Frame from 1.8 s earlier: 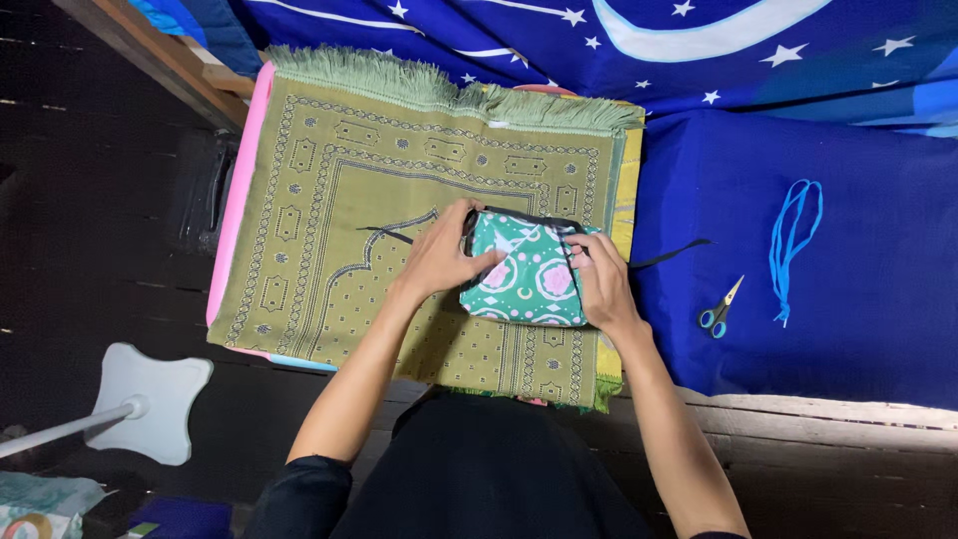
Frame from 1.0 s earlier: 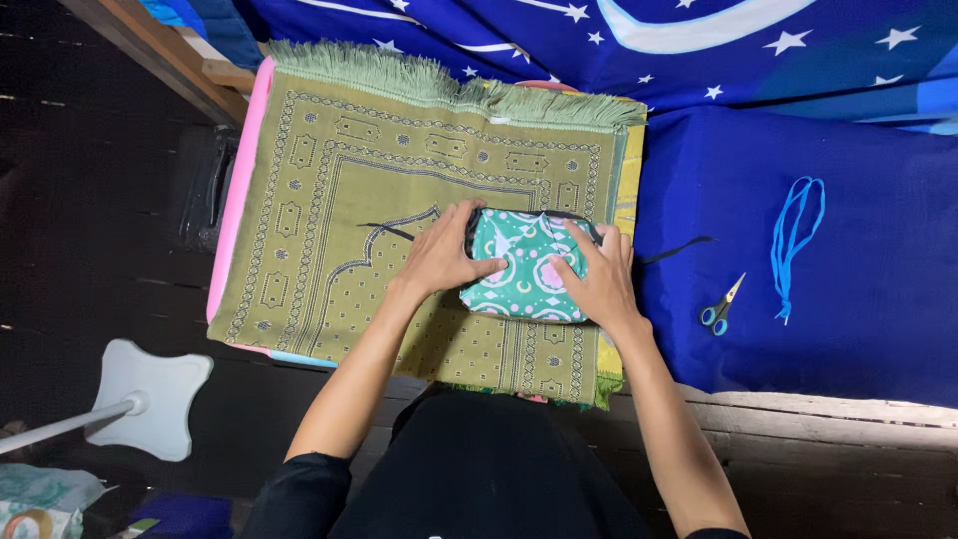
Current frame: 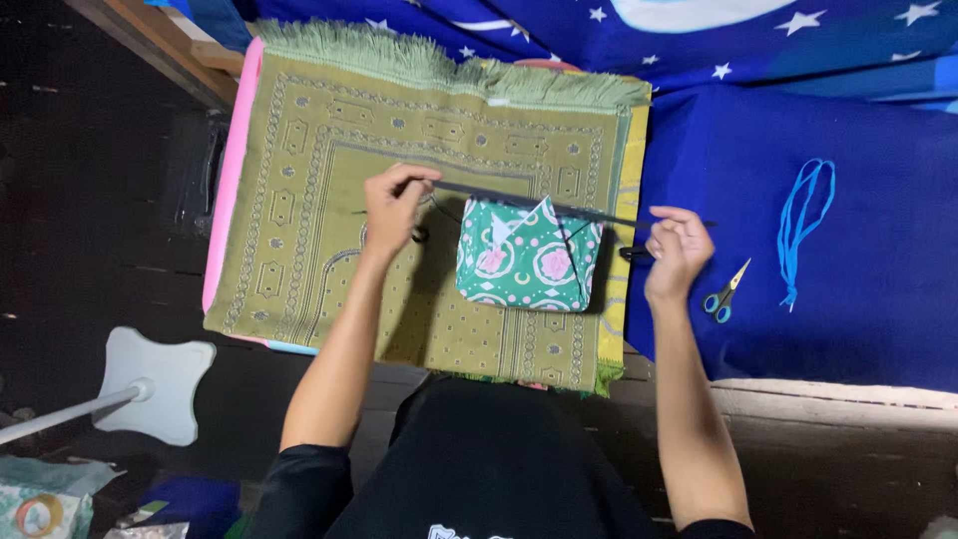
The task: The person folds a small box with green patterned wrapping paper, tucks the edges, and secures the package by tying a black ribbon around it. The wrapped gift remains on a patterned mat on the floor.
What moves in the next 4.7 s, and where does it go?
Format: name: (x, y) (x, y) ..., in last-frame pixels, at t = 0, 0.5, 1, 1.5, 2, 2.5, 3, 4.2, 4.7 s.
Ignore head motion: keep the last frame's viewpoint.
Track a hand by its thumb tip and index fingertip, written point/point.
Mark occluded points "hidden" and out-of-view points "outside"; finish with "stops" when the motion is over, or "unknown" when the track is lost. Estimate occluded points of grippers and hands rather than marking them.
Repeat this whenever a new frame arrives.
green patterned wrapped gift box: (528, 255) (528, 255) (528, 255) (528, 255) (528, 255) (528, 255) (541, 261) (533, 294) (535, 277)
black ribbon: (536, 204) (545, 244) (567, 308) (516, 325) (493, 315) (483, 313) stops
left hand: (423, 181)/(436, 174) (411, 232)/(413, 218) (426, 284)/(434, 273) (391, 305)/(374, 296) (392, 283)/(385, 267) (457, 245)/(469, 246) (476, 245)/(488, 258) (465, 279)/(487, 290) (469, 259)/(490, 268)
right hand: (658, 226)/(657, 211) (687, 277)/(690, 262) (714, 320)/(707, 308) (620, 337)/(618, 330) (591, 334)/(602, 312) (614, 290)/(611, 279) (596, 268)/(574, 264) (593, 286)/(564, 285) (598, 274)/(561, 272)

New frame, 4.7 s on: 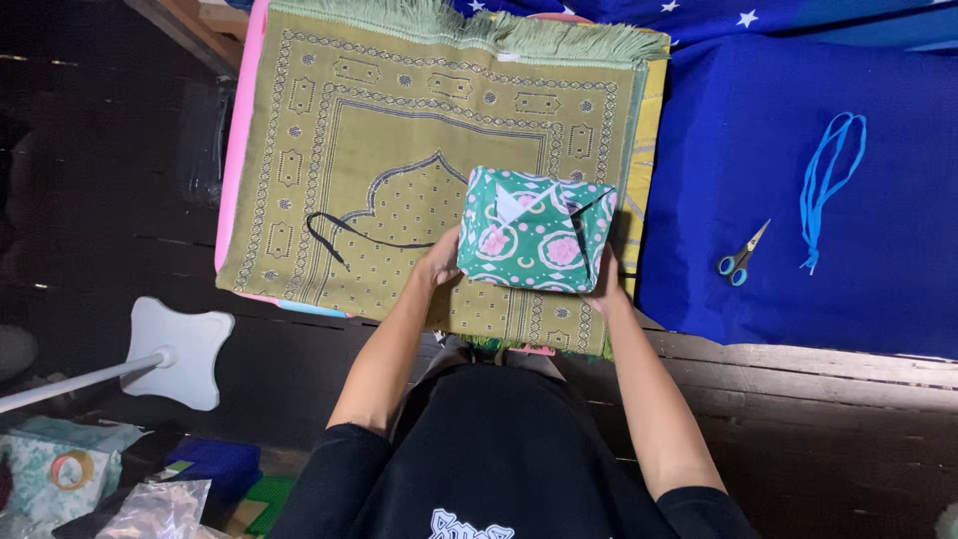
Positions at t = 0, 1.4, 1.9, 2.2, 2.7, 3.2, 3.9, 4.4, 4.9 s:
green patterned wrapped gift box: (536, 231) (530, 211) stops
black ribbon: (383, 243) (344, 235) (345, 232) (446, 218) (459, 236) (522, 208) stops
left hand: (472, 217)/(494, 227) (458, 202)/(458, 208) (440, 242)/(431, 222) (433, 218)/(431, 214) (453, 221)/(481, 226) (495, 214)/(510, 203) (507, 217)/(517, 207) (483, 225)/(489, 219) (493, 227)/(507, 224)
right hand: (604, 231)/(567, 231) (575, 239)/(578, 216) (586, 266)/(593, 255) (603, 260)/(620, 268) (578, 258)/(579, 257) (551, 210)/(540, 196) (532, 203)/(548, 138) (533, 203)/(566, 129) (537, 202)/(566, 133)

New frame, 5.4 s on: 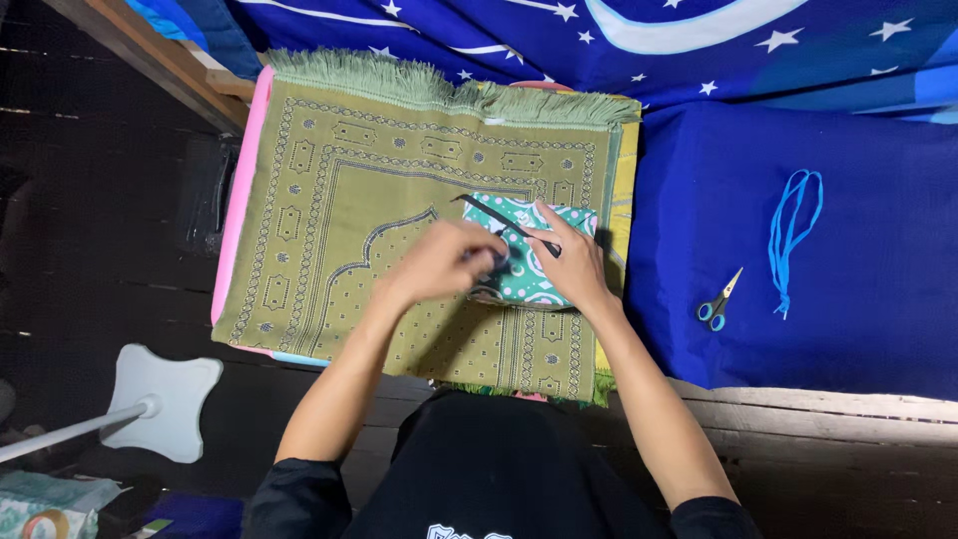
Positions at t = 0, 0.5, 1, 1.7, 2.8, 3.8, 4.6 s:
black ribbon: (515, 229) (533, 255) (535, 251) (536, 247) (526, 236) (529, 252) (526, 260)
left hand: (486, 260)/(500, 252) (519, 254)/(530, 241) (523, 242)/(523, 231) (530, 239)/(522, 228) (524, 233)/(514, 239) (504, 247)/(499, 240) (505, 248)/(467, 260)
right hand: (531, 240)/(540, 201) (535, 249)/(541, 198) (538, 251)/(539, 200) (538, 249)/(536, 224) (515, 258)/(530, 253) (569, 255)/(563, 259) (576, 266)/(598, 282)

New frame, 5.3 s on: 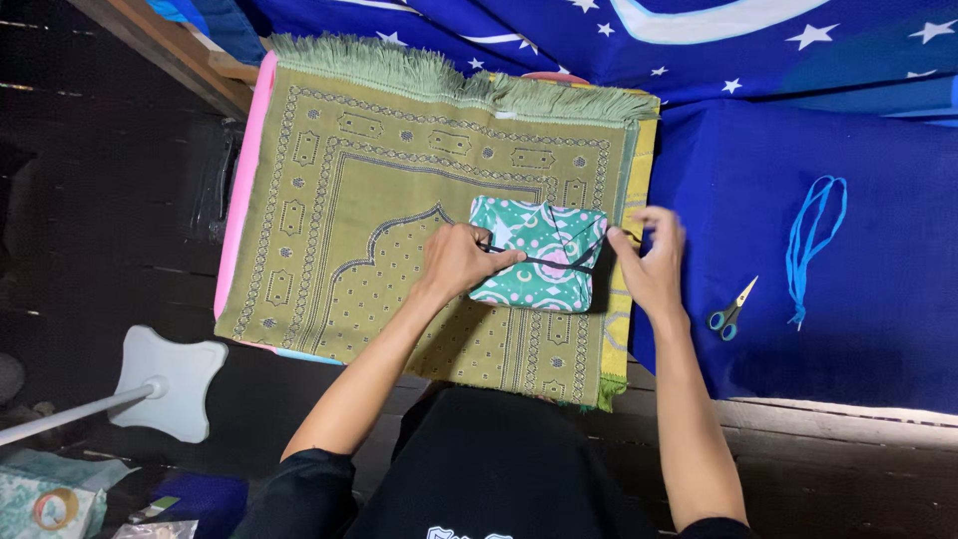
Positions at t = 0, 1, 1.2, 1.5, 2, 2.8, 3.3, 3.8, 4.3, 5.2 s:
left hand: (522, 261)/(478, 261) (520, 259)/(477, 258) (519, 260)/(478, 254) (517, 239)/(501, 242) (512, 260)/(515, 238) (537, 258)/(513, 245) (537, 257)/(508, 250) (533, 261)/(495, 255) (516, 260)/(479, 255) (518, 261)/(488, 256)
right hand: (615, 231)/(637, 222) (560, 277)/(560, 252) (568, 270)/(556, 264) (570, 270)/(558, 266) (568, 270)/(562, 268) (569, 272)/(561, 263) (550, 263)/(568, 259) (553, 266)/(567, 274) (560, 269)/(574, 278) (571, 277)/(572, 264)

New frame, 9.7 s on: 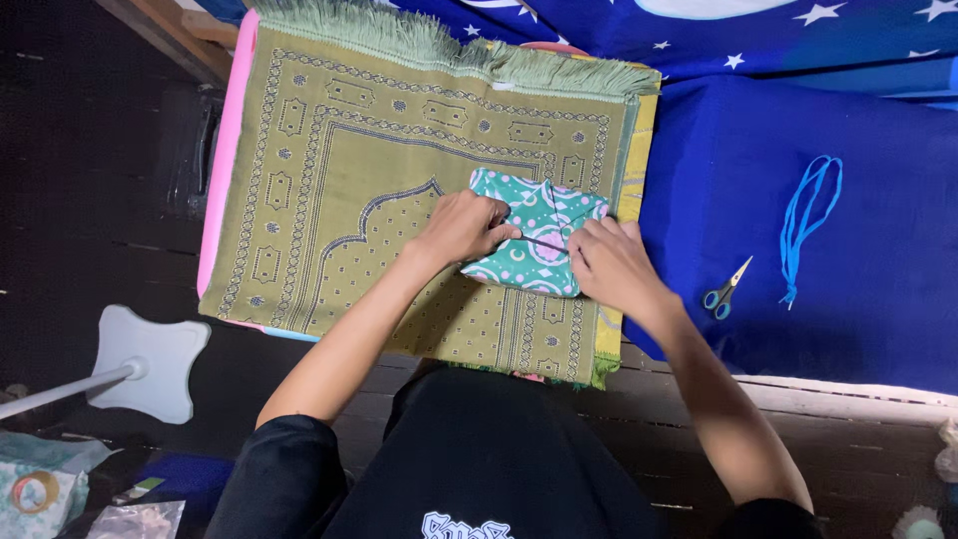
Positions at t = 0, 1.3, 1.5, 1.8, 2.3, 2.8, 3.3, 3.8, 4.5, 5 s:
right hand: (575, 254)/(575, 251) (575, 245)/(576, 246) (573, 244)/(574, 244) (571, 254)/(574, 247) (576, 254)/(581, 250) (568, 256)/(577, 243) (559, 255)/(567, 245) (568, 242)/(565, 229) (534, 287)/(543, 262) (528, 292)/(529, 279)

